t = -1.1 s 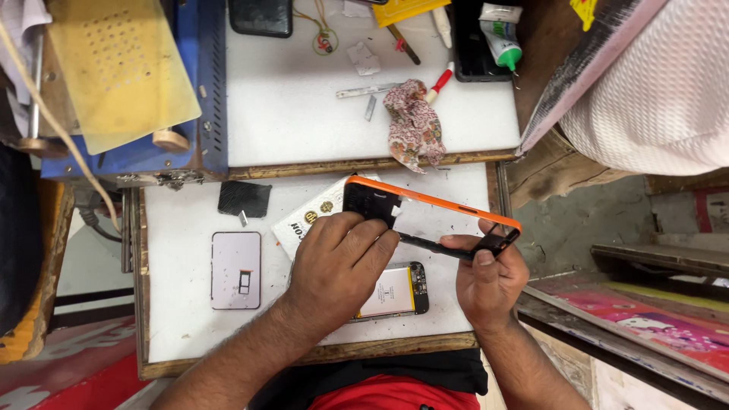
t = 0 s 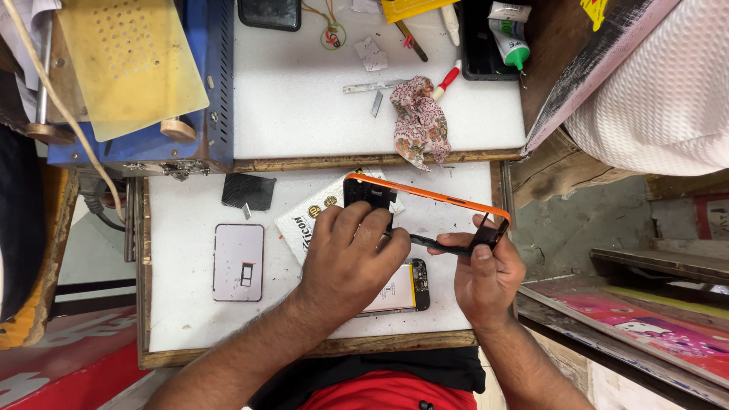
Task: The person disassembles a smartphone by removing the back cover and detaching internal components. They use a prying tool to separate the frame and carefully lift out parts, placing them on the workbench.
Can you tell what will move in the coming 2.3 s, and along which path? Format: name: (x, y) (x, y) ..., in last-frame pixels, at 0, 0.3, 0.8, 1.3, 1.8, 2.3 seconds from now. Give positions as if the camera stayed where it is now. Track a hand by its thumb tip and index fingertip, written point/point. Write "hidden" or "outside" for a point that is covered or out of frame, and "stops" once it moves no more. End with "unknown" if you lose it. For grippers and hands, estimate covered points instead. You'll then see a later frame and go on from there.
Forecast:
orange and black phone frame: (427, 213) (427, 212) (435, 208) (401, 218) (368, 267) (394, 215)
left hand: (398, 240)/(397, 231) (391, 234)/(394, 222) (350, 248)/(344, 227) (328, 224)/(330, 200) (329, 230)/(337, 209) (275, 243)/(268, 242)
right hand: (484, 250)/(475, 219) (487, 244)/(476, 215) (489, 238)/(481, 211) (464, 237)/(448, 199) (384, 214)/(364, 193) (429, 193)/(414, 175)

